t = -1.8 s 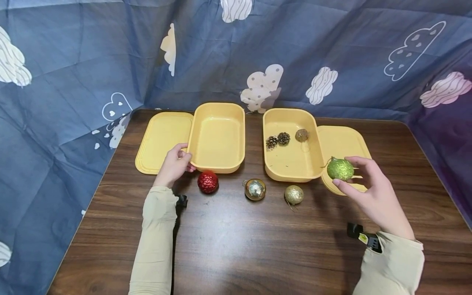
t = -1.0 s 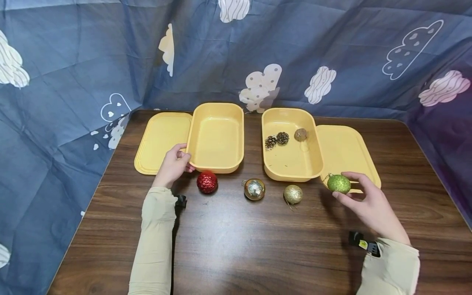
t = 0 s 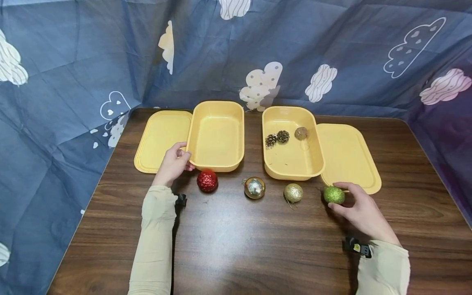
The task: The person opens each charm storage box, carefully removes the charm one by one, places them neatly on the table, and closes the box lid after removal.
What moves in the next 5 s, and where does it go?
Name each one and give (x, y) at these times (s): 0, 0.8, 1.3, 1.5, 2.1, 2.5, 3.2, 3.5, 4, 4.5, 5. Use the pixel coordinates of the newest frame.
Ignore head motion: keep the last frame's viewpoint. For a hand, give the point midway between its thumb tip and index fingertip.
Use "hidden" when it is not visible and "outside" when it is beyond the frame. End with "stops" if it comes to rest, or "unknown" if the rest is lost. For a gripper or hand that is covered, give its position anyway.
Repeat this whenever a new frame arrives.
left hand: (197, 147) (198, 147) (198, 147) (197, 147) (198, 147) (198, 147) (197, 148) (198, 149) (214, 136) (269, 146) (285, 143)
right hand: (340, 194) (339, 194) (338, 193) (338, 193) (342, 192) (349, 185) (331, 160) stops

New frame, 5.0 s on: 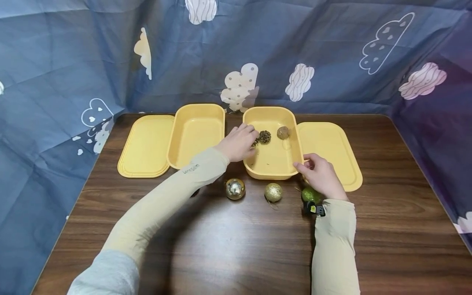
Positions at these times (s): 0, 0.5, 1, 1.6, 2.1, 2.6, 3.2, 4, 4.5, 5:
white-tipped pine cone with string: (255, 142) (255, 147) (254, 152) (255, 155) (256, 155) (267, 148) (258, 145) (226, 156) (211, 172) (198, 198)
left hand: (263, 143) (264, 144) (265, 152) (260, 157) (261, 156) (274, 150) (268, 148) (232, 155) (216, 173) (203, 196)

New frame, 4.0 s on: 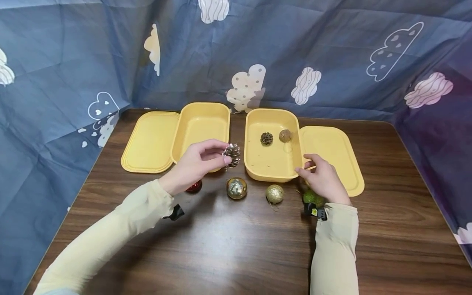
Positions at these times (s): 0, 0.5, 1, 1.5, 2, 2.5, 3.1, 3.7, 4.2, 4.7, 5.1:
white-tipped pine cone with string: (232, 155) (216, 171) (202, 196) (201, 212) (205, 217) (207, 217) (208, 215) (208, 214) (209, 214) (214, 218) (214, 218)
left hand: (238, 154) (222, 171) (207, 194) (207, 210) (213, 214) (214, 215) (216, 212) (217, 209) (216, 209) (215, 207) (220, 211)

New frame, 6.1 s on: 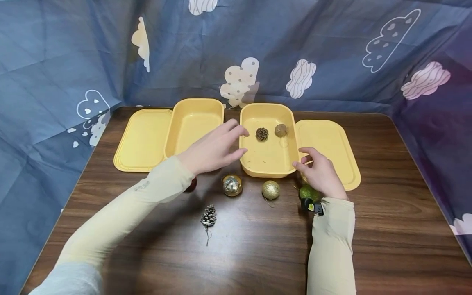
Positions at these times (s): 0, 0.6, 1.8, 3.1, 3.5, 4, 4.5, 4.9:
dark brown pine cone: (262, 134) (262, 134) (266, 137) (267, 141) (272, 131) (284, 127) (285, 132) (279, 145)
left hand: (254, 143) (270, 132) (274, 140) (273, 143) (281, 133) (296, 129) (298, 133) (290, 145)

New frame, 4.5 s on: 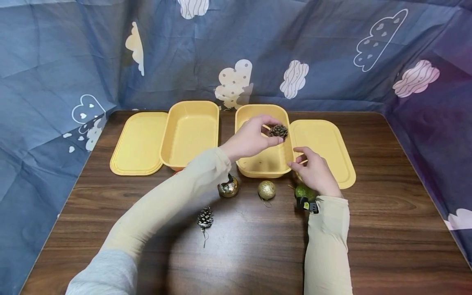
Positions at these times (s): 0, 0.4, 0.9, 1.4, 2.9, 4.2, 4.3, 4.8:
dark brown pine cone: (278, 132) (272, 144) (260, 166) (256, 182) (248, 221) (250, 225) (250, 226) (251, 234)
left hand: (290, 132) (283, 145) (270, 166) (264, 184) (258, 224) (262, 224) (262, 224) (262, 229)

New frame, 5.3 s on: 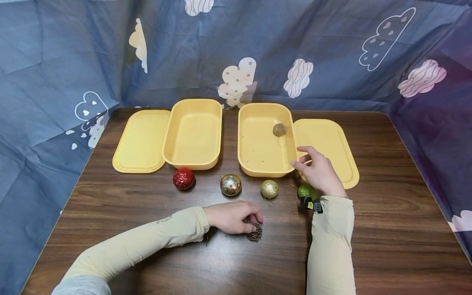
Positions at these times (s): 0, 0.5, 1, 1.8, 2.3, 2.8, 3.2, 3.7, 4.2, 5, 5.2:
light brown pine cone: (279, 129) (279, 129) (279, 129) (279, 129) (279, 129) (281, 131) (281, 134) (278, 139) (276, 143) (278, 137) (280, 139)
left hand: (265, 227) (269, 218) (281, 183) (284, 136) (286, 131) (289, 133) (289, 138) (286, 142) (283, 144) (286, 139) (289, 142)

